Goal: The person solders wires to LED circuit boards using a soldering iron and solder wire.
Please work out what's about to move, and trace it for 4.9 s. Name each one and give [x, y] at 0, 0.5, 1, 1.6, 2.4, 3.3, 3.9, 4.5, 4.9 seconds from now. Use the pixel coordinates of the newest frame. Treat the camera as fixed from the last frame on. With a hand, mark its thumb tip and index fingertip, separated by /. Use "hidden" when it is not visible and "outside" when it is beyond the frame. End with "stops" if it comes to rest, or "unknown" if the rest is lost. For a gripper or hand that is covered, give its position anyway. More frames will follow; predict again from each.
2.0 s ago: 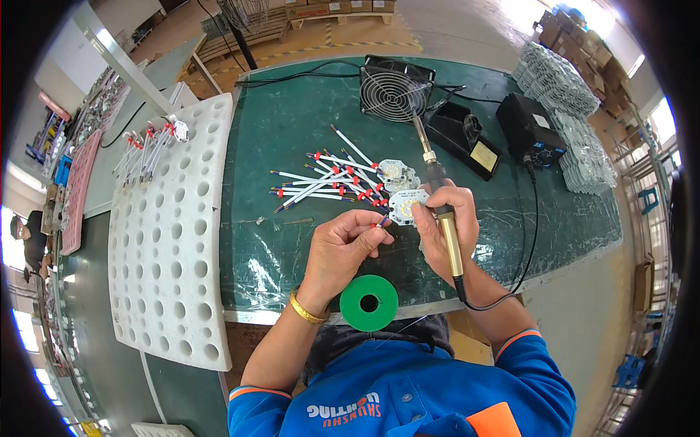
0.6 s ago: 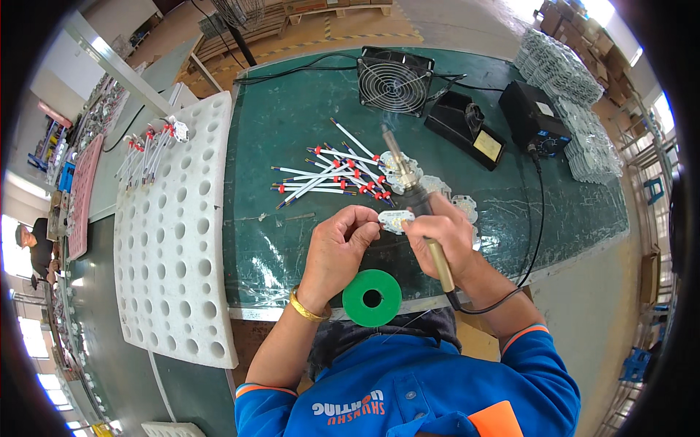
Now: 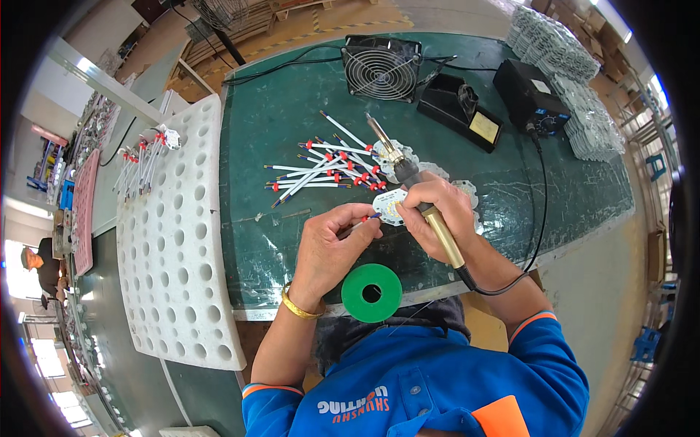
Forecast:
soldering iron with gold handle: [411, 180] [408, 184] [411, 189] [412, 234] [455, 312] [438, 315] [447, 259] [408, 217] [417, 236]
white LED circuit board: [392, 206] [389, 210] [384, 223] [365, 230] [382, 239] [381, 241] [376, 230] [380, 240] [386, 247]
white wire with red grommet: [361, 222] [360, 224] [352, 240] [339, 257] [349, 273] [348, 275] [347, 255] [353, 243] [361, 249]
left hand: [375, 223]/[378, 211] [373, 225]/[374, 218] [368, 240]/[369, 234] [351, 255]/[356, 248] [366, 265]/[367, 257] [366, 268]/[367, 260] [358, 255]/[363, 250] [356, 250]/[356, 227] [360, 256]/[364, 237]
right hand: [404, 205]/[413, 199] [402, 210]/[410, 204] [396, 226]/[412, 210] [375, 274]/[401, 264] [450, 363]/[446, 328] [443, 340]/[436, 335] [438, 283]/[436, 278] [392, 243]/[402, 240] [391, 257]/[409, 256]

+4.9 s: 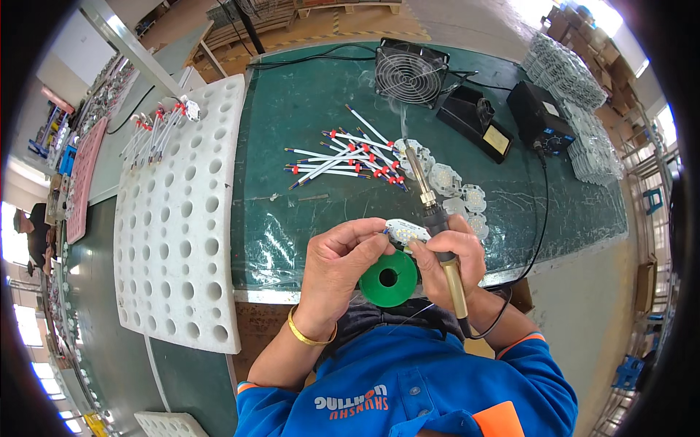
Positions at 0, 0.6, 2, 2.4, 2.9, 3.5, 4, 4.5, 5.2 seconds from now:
soldering iron with gold handle: [437, 224] [474, 264] [468, 288] [436, 218] [429, 212] [476, 207] [471, 198] [472, 190] [451, 176]
white LED circuit board: [407, 233] [411, 247] [411, 251] [414, 239] [409, 245] [298, 170] [357, 147] [386, 144] [358, 175]
white wire with red grommet: [382, 233] [375, 257] [389, 246] [394, 235] [390, 242] [314, 215] [352, 168] [372, 160] [357, 211]
white LED circuit board: [453, 216] [453, 216] [453, 216] [453, 216] [453, 216] [453, 216] [452, 216] [457, 209] [436, 203]
left hand: [381, 239]/[385, 223] [381, 252]/[391, 240] [383, 255]/[390, 241] [390, 236]/[394, 229] [395, 229]/[398, 234] [315, 185]/[325, 185] [370, 173]/[369, 156] [384, 172]/[382, 159] [371, 201]/[380, 193]
right hand: [410, 243]/[430, 241] [455, 309]/[467, 279] [467, 299]/[464, 301] [426, 242]/[443, 227] [421, 239]/[434, 219] [459, 235]/[468, 219] [453, 234]/[461, 211] [454, 222]/[463, 207] [442, 212]/[459, 195]

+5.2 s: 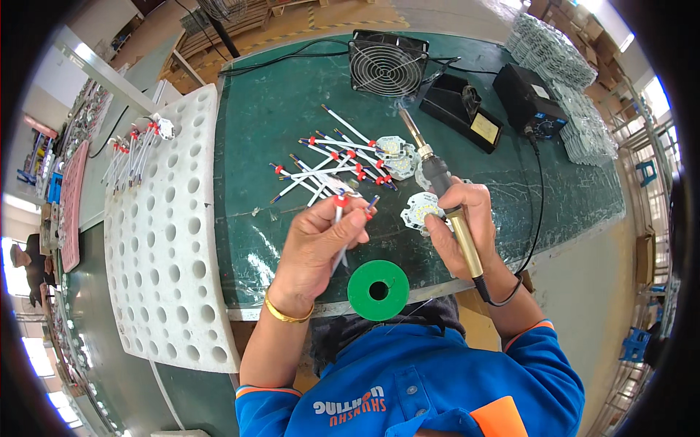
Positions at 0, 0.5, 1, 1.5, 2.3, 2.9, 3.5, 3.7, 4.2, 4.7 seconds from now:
soldering iron with gold handle: [437, 177] [429, 181] [431, 184] [410, 188] [477, 252] [470, 310] [425, 215] [417, 216] [412, 225] [451, 228]
white LED circuit board: [337, 186] [354, 197] [347, 195] [356, 209] [326, 235] [337, 238] [329, 242] [332, 236] [330, 248] [309, 242]
white wire with red grommet: [339, 224] [352, 230] [345, 229] [348, 240] [330, 269] [339, 272] [335, 272] [332, 270] [332, 277] [324, 267]
white LED circuit board: [422, 212] [415, 216] [417, 217] [412, 238] [381, 247] [404, 255] [419, 251] [404, 250] [403, 257] [380, 241]
white wire with red grommet: [369, 210] [380, 225] [373, 225] [368, 236] [356, 260] [364, 266] [353, 271] [352, 271] [351, 273] [357, 259]
left hand: [353, 212]/[362, 202] [375, 228]/[382, 217] [371, 230]/[375, 221] [379, 244]/[381, 237] [358, 270]/[355, 259] [371, 271]/[371, 265] [368, 262]/[361, 256] [368, 271]/[357, 270] [372, 273]/[366, 270] [360, 264]/[355, 269]
right hand: [431, 216]/[447, 198] [422, 220]/[436, 208] [424, 233]/[428, 215] [416, 239]/[425, 207] [465, 305]/[467, 274] [466, 327]/[460, 331] [413, 249]/[431, 244] [411, 250]/[426, 245] [406, 258]/[414, 250] [405, 281]/[426, 263]

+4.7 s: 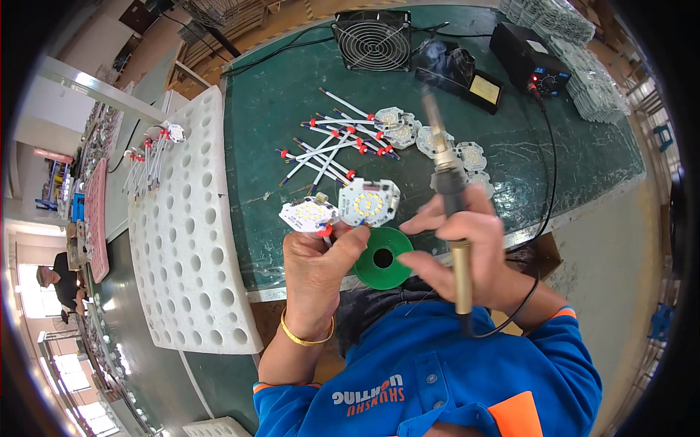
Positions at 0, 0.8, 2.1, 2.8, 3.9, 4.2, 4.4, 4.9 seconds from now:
soldering iron with gold handle: [451, 188] [442, 219] [449, 283] [460, 230] [385, 156] [382, 154] [379, 151] [469, 259]
white LED circuit board: [310, 214] [316, 207] [326, 213] [320, 203] [326, 191] [325, 190] [334, 191] [329, 215]
white wire with red grommet: [326, 238] [331, 232] [339, 241] [334, 229] [336, 223] [336, 222] [343, 220] [340, 242]
white LED circuit board: [369, 202] [369, 197] [385, 207] [376, 200] [382, 193] [381, 192] [382, 192] [385, 207]
white wire with red grommet: [359, 227] [362, 219] [375, 228] [366, 221] [366, 207] [365, 207] [372, 211] [362, 232]
left hand: [363, 233]/[358, 238] [361, 230]/[362, 228] [374, 232]/[369, 244] [368, 230]/[366, 236] [364, 211]/[370, 213] [363, 209]/[368, 214] [370, 213]/[373, 219] [375, 234]/[372, 245]
right hand: [410, 248]/[425, 225] [409, 262]/[434, 247] [448, 295]/[443, 300] [457, 250]/[452, 250] [386, 186]/[387, 161] [385, 185]/[385, 160] [389, 182]/[384, 159] [474, 295]/[467, 276]

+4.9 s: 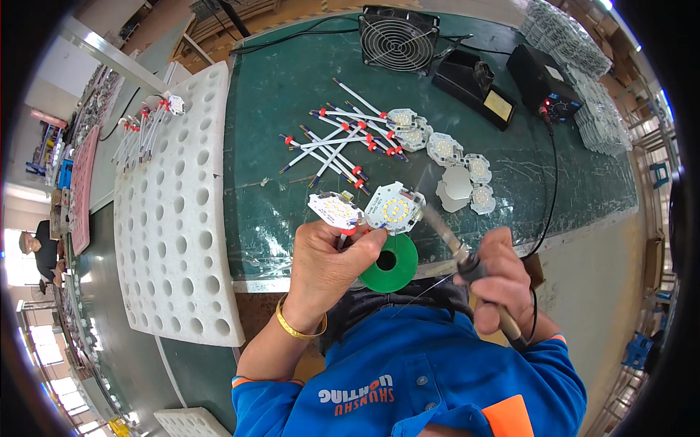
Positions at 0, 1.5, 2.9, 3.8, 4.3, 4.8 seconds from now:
soldering iron with gold handle: [472, 270] [455, 287] [423, 168] [446, 196] [458, 209] [470, 289]
white LED circuit board: [335, 210] [334, 207] [328, 192] [338, 208] [365, 207] [373, 218]
white wire with red grommet: [342, 239] [344, 236] [340, 218] [353, 229] [353, 232] [358, 244]
white LED circuit board: [394, 209] [392, 204] [395, 198] [411, 215] [410, 227] [412, 238]
white wire with red grommet: [366, 232] [377, 226] [371, 207] [385, 215] hidden hidden
left hand: [380, 234]/[375, 245] [380, 229]/[379, 241] [368, 217]/[373, 202] [381, 223]/[386, 207] [386, 232]/[390, 218] [388, 244]/[393, 231]
right hand: [475, 305]/[469, 287] [460, 304]/[453, 304] [403, 203]/[418, 194] [410, 220]/[441, 224] [426, 236]/[448, 235] [465, 306]/[467, 305]

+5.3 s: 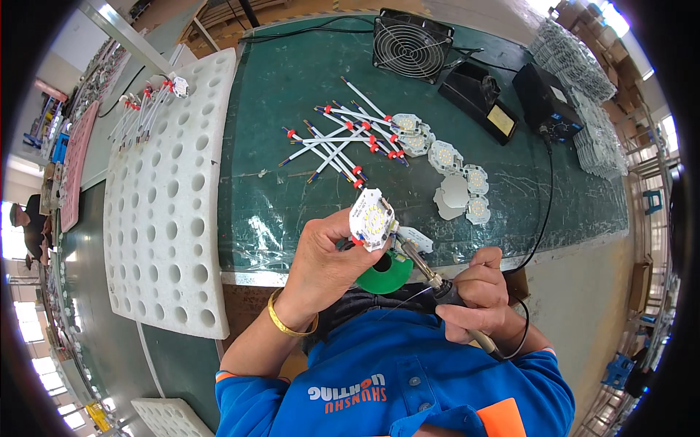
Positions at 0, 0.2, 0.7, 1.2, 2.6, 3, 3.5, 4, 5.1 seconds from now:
soldering iron with gold handle: [448, 295] [446, 294] [459, 287] [436, 207] [401, 220] [417, 198] [387, 32] [428, 68] [488, 155]
white LED circuit board: [372, 219] [374, 217] [370, 210] [366, 196] [316, 195] [355, 187] [341, 199] [257, 203] [340, 147]
white wire with red grommet: [355, 241] [357, 241] [354, 233] [352, 219] [330, 225] [358, 217] [343, 226] [282, 231] hidden
white LED circuit board: [413, 240] [414, 240] [410, 237] [406, 228] [348, 191] [373, 182] [362, 191] [294, 188] [347, 140]
white wire with red grommet: hidden hidden hidden hidden [339, 214] [348, 209] [358, 202] [287, 210] hidden
green solder wire spool: [383, 263] [383, 263] [383, 263] [383, 263] [381, 259] [387, 256] [378, 253] [369, 249] [369, 249]
left hand: [386, 246]/[391, 228] [388, 245]/[392, 227] [384, 237]/[389, 227] [383, 228]/[392, 214] [365, 223]/[343, 220] [378, 217]/[366, 189] [364, 223]/[352, 195] [297, 204]/[304, 214] [341, 178]/[339, 160]
right hand: [444, 314]/[440, 312] [442, 313]/[438, 310] [461, 300]/[452, 303] [416, 234]/[431, 224] [392, 246]/[392, 241] [386, 233]/[395, 237] [350, 54]/[361, 34] [395, 89]/[420, 74] [463, 176]/[481, 167]

